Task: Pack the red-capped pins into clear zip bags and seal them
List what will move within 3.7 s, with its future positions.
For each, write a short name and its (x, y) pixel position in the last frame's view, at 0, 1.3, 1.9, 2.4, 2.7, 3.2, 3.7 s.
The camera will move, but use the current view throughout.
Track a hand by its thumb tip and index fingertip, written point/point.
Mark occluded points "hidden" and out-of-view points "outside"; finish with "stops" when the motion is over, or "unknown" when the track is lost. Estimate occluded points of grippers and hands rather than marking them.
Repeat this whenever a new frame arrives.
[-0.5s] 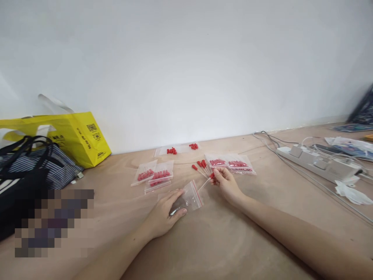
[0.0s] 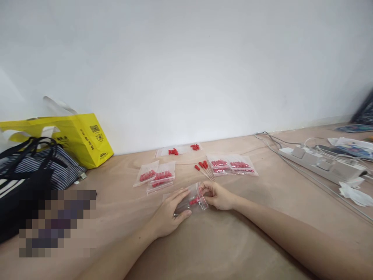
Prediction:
red-capped pin: (202, 172) (219, 178) (198, 196) (190, 203) stops
red-capped pin: (205, 170) (205, 170) (205, 170) (205, 170) (205, 170) (211, 174) (218, 178)
left hand: (190, 211)/(190, 191) (177, 220)/(183, 200) (178, 220)/(182, 198) (179, 220)/(183, 197) (178, 220)/(183, 198) (175, 217)/(181, 200) (176, 214)/(182, 199)
right hand: (198, 201)/(200, 197) (219, 167)/(220, 162) (207, 186)/(209, 190) (198, 200)/(199, 197) (205, 176)/(204, 178) (199, 162)/(200, 161) (225, 164)/(226, 165)

